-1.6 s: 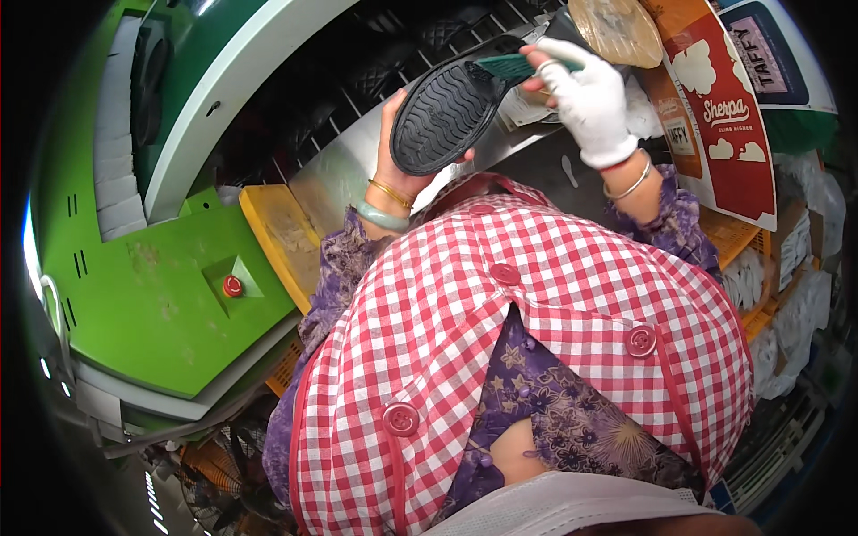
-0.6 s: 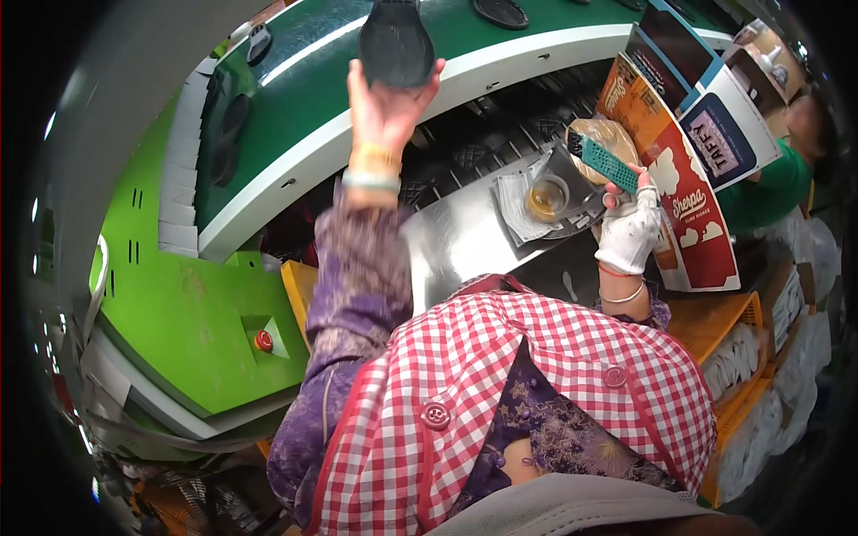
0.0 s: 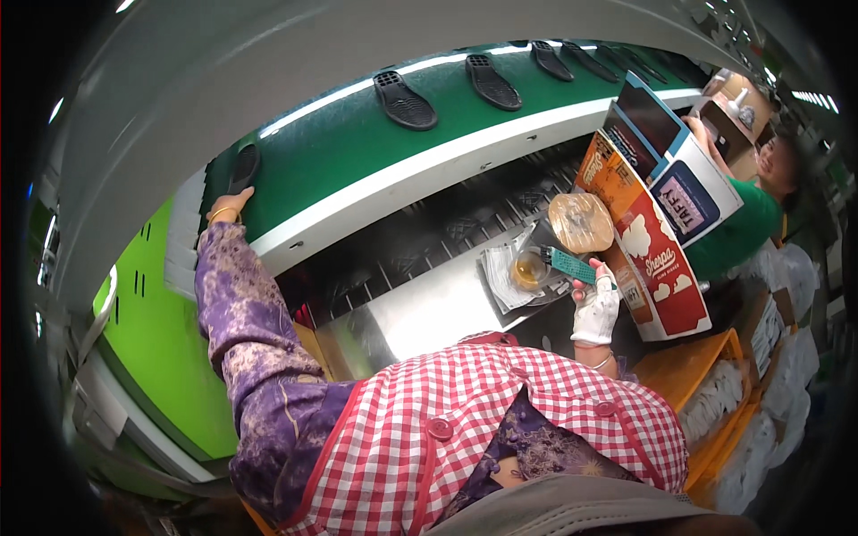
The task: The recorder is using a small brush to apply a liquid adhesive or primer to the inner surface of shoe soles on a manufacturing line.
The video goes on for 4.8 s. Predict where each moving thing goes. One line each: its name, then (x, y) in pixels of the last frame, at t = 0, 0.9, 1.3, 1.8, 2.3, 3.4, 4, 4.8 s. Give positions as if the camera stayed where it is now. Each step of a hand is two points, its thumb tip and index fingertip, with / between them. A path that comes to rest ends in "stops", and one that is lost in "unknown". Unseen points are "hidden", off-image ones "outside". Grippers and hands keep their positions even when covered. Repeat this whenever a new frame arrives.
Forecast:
green-handled brush: (571, 267) (563, 274) (552, 272) (547, 269) (542, 275) (503, 292) (499, 313) (476, 316)
black shoe sole: (243, 170) (457, 302) (465, 303) (465, 308) (461, 304) (476, 273) (480, 274) (477, 323)
left hand: (253, 188)/(231, 200) (446, 321)/(457, 298) (446, 303)/(472, 299) (444, 304)/(459, 291) (424, 300)/(453, 290) (420, 269)/(465, 258) (423, 265)/(473, 248) (445, 266)/(492, 283)
right hand: (607, 267)/(594, 262) (585, 267)/(579, 265) (559, 266)/(560, 262) (557, 265)/(556, 260) (568, 268)/(558, 269) (524, 280)/(513, 277) (518, 299)/(508, 294) (480, 291)/(471, 291)

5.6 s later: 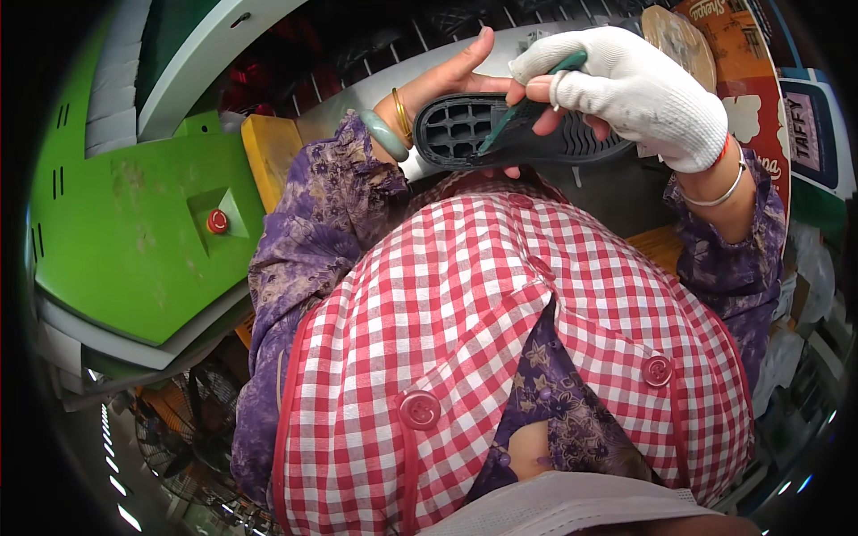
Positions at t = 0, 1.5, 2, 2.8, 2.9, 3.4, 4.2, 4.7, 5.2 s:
green-handled brush: (517, 107) (619, 95) (609, 54) (675, 26) (681, 24) (674, 36) (565, 115) (529, 119) (490, 109)
black shoe sole: (523, 131) (479, 91) (553, 26) (587, 38) (587, 43) (577, 50) (544, 46) (539, 81) (512, 123)
left hand: (482, 27)/(537, 94) (427, 98)/(474, 100) (465, 36)/(547, 38) (503, 96)/(555, 77) (502, 103)/(553, 86) (495, 103)/(547, 98) (453, 48)/(528, 58) (447, 55)/(521, 80) (456, 68)/(500, 91)
right hand: (543, 76)/(519, 74) (654, 98)/(639, 94) (669, 64)/(636, 44) (724, 56)/(704, 31) (726, 53)/(709, 29) (721, 54)/(698, 34) (606, 107)/(586, 98) (564, 92)/(537, 89) (503, 68)/(490, 80)

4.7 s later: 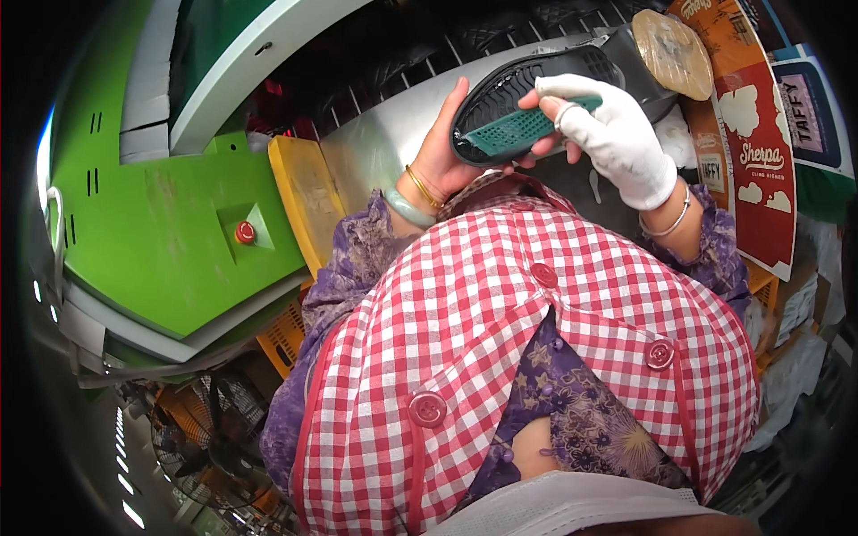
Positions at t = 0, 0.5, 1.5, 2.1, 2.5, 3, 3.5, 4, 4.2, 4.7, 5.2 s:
green-handled brush: (523, 129) (489, 123) (566, 119) (540, 89) (518, 117) (533, 104) (659, 41) (689, 64) (671, 59) (652, 80) (636, 101)
black shoe sole: (534, 96) (513, 136) (505, 141) (527, 91) (518, 75) (525, 79) (515, 52) outside outside stops
black shoe sole: hidden hidden hidden hidden hidden hidden hidden (160, 52) (160, 52) (184, 34) outside
left hand: (452, 79)/(519, 97) (461, 90)/(501, 108) (435, 81)/(483, 118) (457, 69)/(513, 83) (448, 65)/(502, 77) (455, 65)/(511, 81) (470, 63)/(511, 55) outside outside (204, 40)/(188, 62) (253, 15)/outside
right hand: (550, 102)/(528, 102) (496, 86)/(488, 98) (580, 89)/(563, 92) (569, 77)/(555, 70) (546, 121)/(535, 102) (555, 111)/(543, 94) (708, 61)/(688, 46) (734, 87)/(713, 69) (720, 82)/(701, 66) (697, 102)/(682, 90) (678, 110)/(664, 104)

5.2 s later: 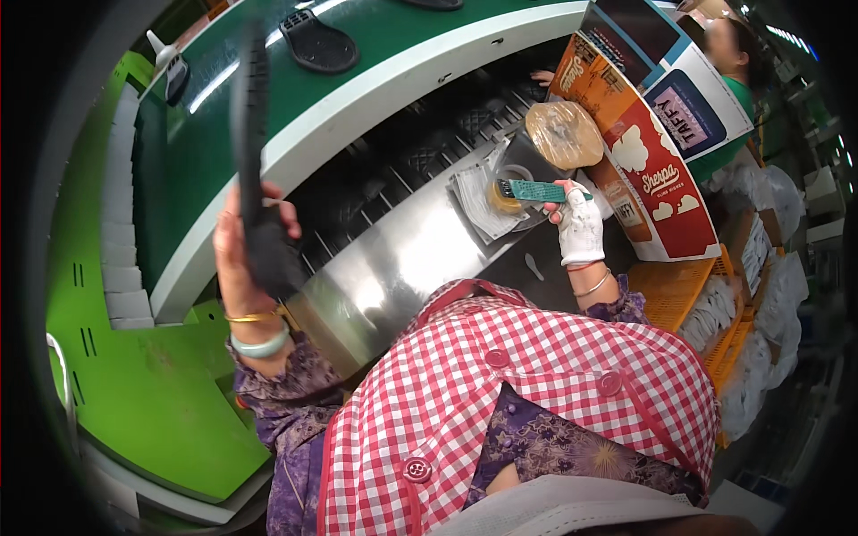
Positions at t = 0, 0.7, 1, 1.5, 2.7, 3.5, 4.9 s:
black shoe sole: (255, 161) (415, 236) (421, 241) (427, 242) (439, 213) (437, 243) (424, 247)
left hand: (230, 207)/(268, 176) (402, 251)/(419, 222) (415, 253)/(427, 224) (412, 247)/(432, 226) (407, 221)/(436, 208) (410, 244)/(433, 230) (389, 249)/(417, 233)
right hand: (572, 184)/(560, 183) (569, 183)/(563, 183) (571, 176)/(565, 178) (570, 175)/(563, 175) (559, 179)/(552, 177) (525, 184)/(529, 174) (546, 185)/(537, 185)

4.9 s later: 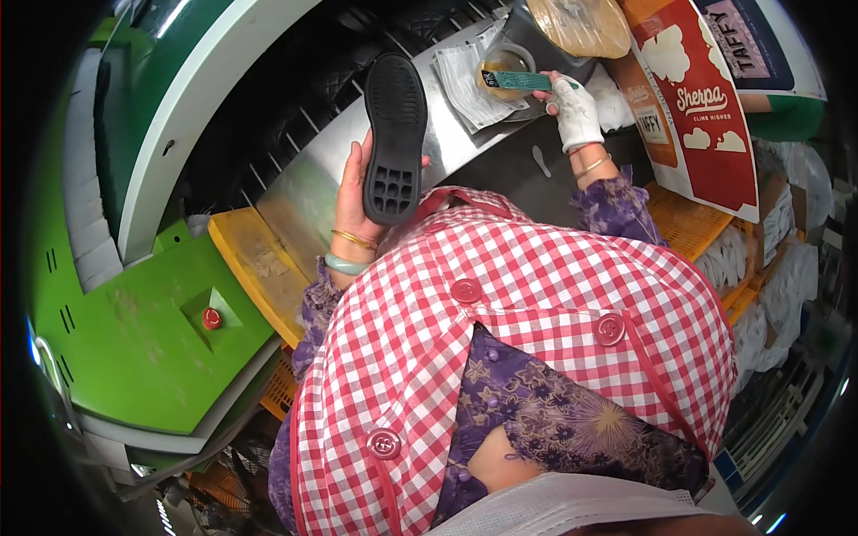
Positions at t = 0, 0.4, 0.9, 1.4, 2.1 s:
green-handled brush: (519, 80) (446, 71) (441, 107) (441, 144) (426, 156)
black shoe sole: (395, 138) (394, 103) (399, 96) (404, 88) (431, 117)
left hand: (354, 143)/(389, 122) (320, 129)/(384, 93) (318, 121)/(389, 83) (328, 106)/(390, 67) (348, 96)/(435, 90)
right hand: (552, 71)/(541, 71) (499, 42)/(474, 47) (478, 82)/(455, 82) (473, 118)/(454, 116) (439, 112)/(420, 113)

